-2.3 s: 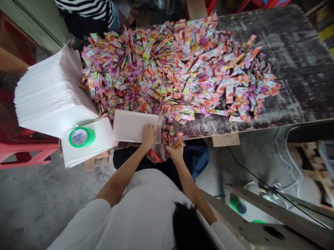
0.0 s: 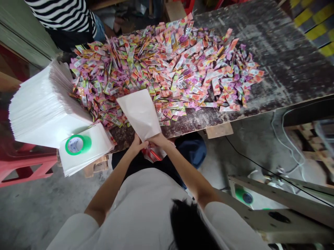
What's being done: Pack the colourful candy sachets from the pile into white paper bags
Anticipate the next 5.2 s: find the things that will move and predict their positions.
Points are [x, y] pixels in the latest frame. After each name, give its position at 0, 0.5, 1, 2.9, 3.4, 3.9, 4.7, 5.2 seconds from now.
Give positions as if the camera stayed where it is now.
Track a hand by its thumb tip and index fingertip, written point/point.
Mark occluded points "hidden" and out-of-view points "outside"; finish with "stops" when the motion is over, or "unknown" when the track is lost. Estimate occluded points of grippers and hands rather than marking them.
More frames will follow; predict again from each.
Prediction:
white paper bag: [140, 115] [140, 119] [136, 118] [133, 128] [134, 123] [152, 134] [155, 140] [154, 139]
bunch of colourful candy sachets: hidden [147, 146] [147, 144] hidden hidden hidden [154, 135] hidden
left hand: [150, 143]/[146, 132] [144, 137]/[142, 134] [147, 135]/[143, 132] [148, 149]/[147, 154] [144, 133]/[145, 134] [147, 126]/[147, 128] [144, 125]/[144, 126] [147, 131]/[145, 132]

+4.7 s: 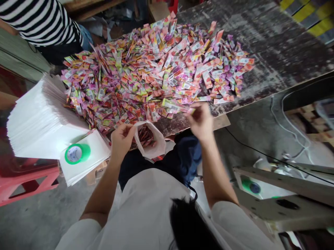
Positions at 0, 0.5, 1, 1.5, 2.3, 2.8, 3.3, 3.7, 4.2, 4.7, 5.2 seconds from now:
white paper bag: [150, 141] [148, 142] [148, 137] [142, 118] [138, 126] [138, 124] [135, 121] [136, 127] [135, 141] [135, 142] [132, 145]
left hand: [136, 127]/[136, 129] [138, 134]/[138, 134] [134, 126]/[136, 123] [132, 123]/[128, 123] [131, 120]/[128, 118] [132, 120]/[129, 117] [129, 121]/[128, 116] [129, 121]/[127, 118] [127, 127]/[125, 130] [122, 129]/[120, 125] [124, 136]/[127, 134]
right hand: [184, 116]/[186, 112] [151, 140]/[145, 139] unknown

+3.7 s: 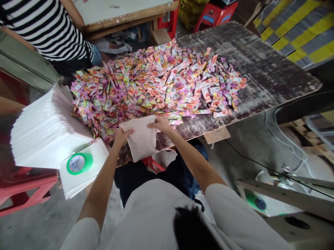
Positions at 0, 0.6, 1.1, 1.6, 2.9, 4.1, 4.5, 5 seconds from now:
white paper bag: [141, 138] [140, 151] [139, 152] [137, 156] hidden hidden hidden hidden
bunch of colourful candy sachets: hidden hidden hidden hidden hidden [154, 128] [160, 122] [166, 121]
left hand: [135, 131]/[133, 128] [132, 137]/[129, 140] [127, 139]/[125, 134] [131, 146]/[132, 144] [122, 136]/[121, 134] [134, 140]/[132, 132] [126, 132]/[126, 131] [126, 138]/[124, 134]
right hand: [146, 127]/[147, 123] [157, 135]/[156, 139] [132, 160]/[128, 147] [145, 152]/[144, 144] [151, 132]/[151, 132] [150, 140]/[152, 136] [157, 127]/[160, 124] [159, 125]/[162, 122]

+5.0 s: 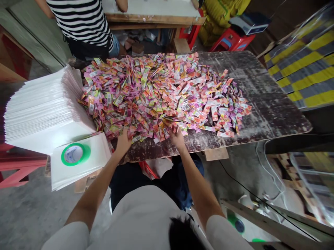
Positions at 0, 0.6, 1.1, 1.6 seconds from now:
bunch of colourful candy sachets: [174, 128] [167, 116] [164, 129] [166, 137]
small handful of colourful candy sachets: [125, 132] [119, 124] [122, 132] [125, 135]
left hand: [130, 136]/[129, 132] [126, 127]/[120, 125] [130, 130]/[130, 132] [133, 137]/[127, 134]
right hand: [166, 131]/[168, 128] [162, 115]/[167, 113] [162, 132]/[162, 128] [160, 136]/[163, 139]

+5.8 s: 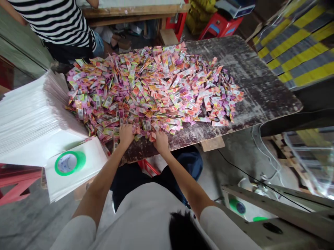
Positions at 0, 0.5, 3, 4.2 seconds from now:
white paper bag: [76, 168] [76, 168] [76, 168] [86, 163]
bunch of colourful candy sachets: [158, 133] [172, 130] [147, 156] [142, 158]
small handful of colourful candy sachets: [129, 130] [120, 137] hidden hidden
left hand: [133, 132]/[134, 128] [133, 141]/[128, 138] [139, 149]/[136, 136] [96, 157]/[88, 151]
right hand: [157, 139]/[154, 134] [165, 136]/[167, 135] [137, 161]/[136, 154] [136, 165]/[138, 158]

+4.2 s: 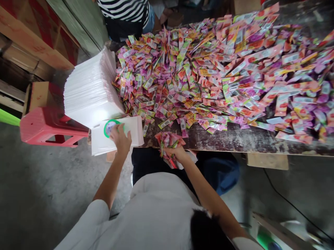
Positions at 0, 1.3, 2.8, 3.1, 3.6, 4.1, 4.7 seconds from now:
white paper bag: [121, 133] [166, 126] [162, 115] [162, 110] [168, 101] [164, 110] [169, 133]
bunch of colourful candy sachets: [170, 145] [205, 145] [183, 130] [182, 133] [179, 139] [176, 147] [163, 175]
left hand: [128, 131]/[123, 125] [179, 136]/[179, 131] [182, 135]/[185, 134] [174, 141]/[172, 133] [175, 133]/[174, 131] [177, 140]/[173, 134] [159, 163]/[157, 160]
right hand: [163, 149]/[165, 144] [200, 152]/[208, 141] [186, 128]/[183, 124] [181, 133]/[187, 123] [177, 134]/[182, 126] [175, 147]/[174, 134] [178, 166]/[179, 168]

